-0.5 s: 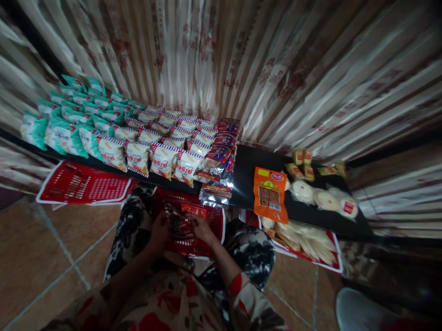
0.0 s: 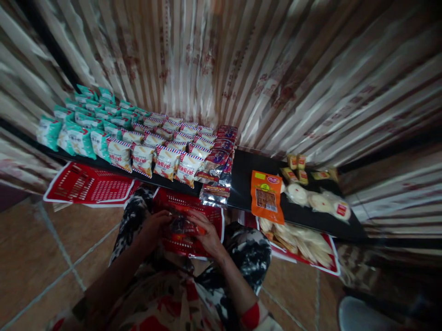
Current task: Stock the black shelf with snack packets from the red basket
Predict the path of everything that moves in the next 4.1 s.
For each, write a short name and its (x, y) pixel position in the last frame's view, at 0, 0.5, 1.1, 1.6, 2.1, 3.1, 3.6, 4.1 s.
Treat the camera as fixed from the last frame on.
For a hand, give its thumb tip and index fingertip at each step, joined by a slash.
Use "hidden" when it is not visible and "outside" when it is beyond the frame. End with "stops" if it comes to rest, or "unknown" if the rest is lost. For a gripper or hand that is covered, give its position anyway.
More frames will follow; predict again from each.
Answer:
red and silver snack packet: (181, 223) (202, 208) (218, 200) (247, 152) (235, 133) (232, 129) (230, 132) (230, 134)
left hand: (173, 219)/(173, 220) (189, 228)/(189, 213) (211, 213)/(213, 207) (234, 174)/(237, 155) (230, 149)/(233, 140) (233, 146)/(232, 144) (236, 146)/(234, 143) (237, 143)/(235, 143)
right hand: (191, 228)/(186, 221) (195, 230)/(191, 224) (225, 216)/(229, 202) (252, 157)/(253, 154) unknown

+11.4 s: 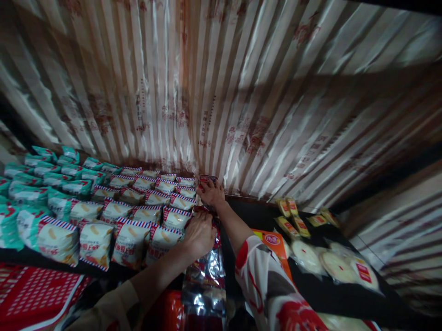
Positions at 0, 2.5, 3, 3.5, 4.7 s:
red and silver snack packet: hidden hidden hidden outside (212, 323)

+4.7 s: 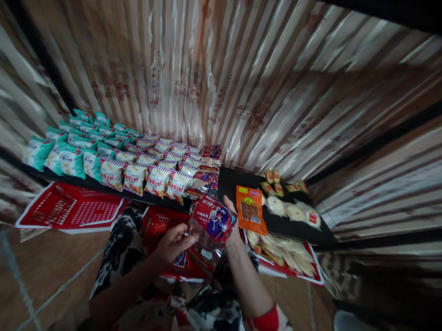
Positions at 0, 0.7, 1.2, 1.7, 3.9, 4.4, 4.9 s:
red and silver snack packet: (209, 232) (218, 194) (214, 171) (211, 171) stops
red and silver snack packet: (178, 258) (178, 258) (178, 258) (178, 258) hidden (173, 254) (190, 247)
left hand: (197, 238)/(200, 237) (203, 205)/(201, 191) (207, 182)/(211, 174) (208, 182)/(209, 173) unknown
right hand: (223, 196)/(209, 204) (227, 183)/(229, 180) (220, 161)/(221, 157) (218, 162)/(217, 157) unknown

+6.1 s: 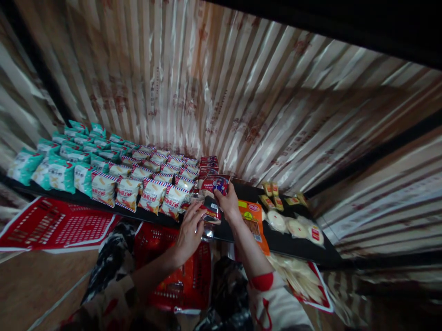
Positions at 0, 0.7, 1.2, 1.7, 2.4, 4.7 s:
red and silver snack packet: (212, 198) (206, 199) (207, 198) (206, 198) (204, 203) (199, 196)
orange snack packet: (175, 276) (175, 276) (175, 276) (175, 276) (175, 276) (168, 262)
left hand: (200, 220)/(208, 211) (196, 208)/(203, 205) (196, 207)/(202, 205) (198, 210)/(203, 208) (196, 217)/(203, 208) unknown
right hand: (215, 189)/(222, 180) (210, 184)/(209, 180) (207, 184)/(207, 179) (197, 189)/(197, 184) (199, 196)/(197, 191) (166, 266)/(167, 261)

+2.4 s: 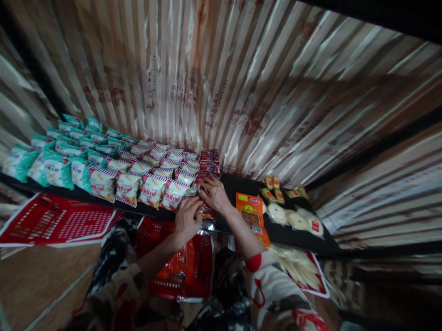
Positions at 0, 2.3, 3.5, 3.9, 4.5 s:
red and silver snack packet: (206, 197) (200, 190) stops
orange snack packet: (177, 265) (171, 253) (173, 249) (173, 268) (206, 293)
right hand: (201, 190)/(198, 184) (169, 258)/(170, 253) (163, 264)/(158, 266) (181, 276)/(180, 280) (229, 279)/(220, 277)

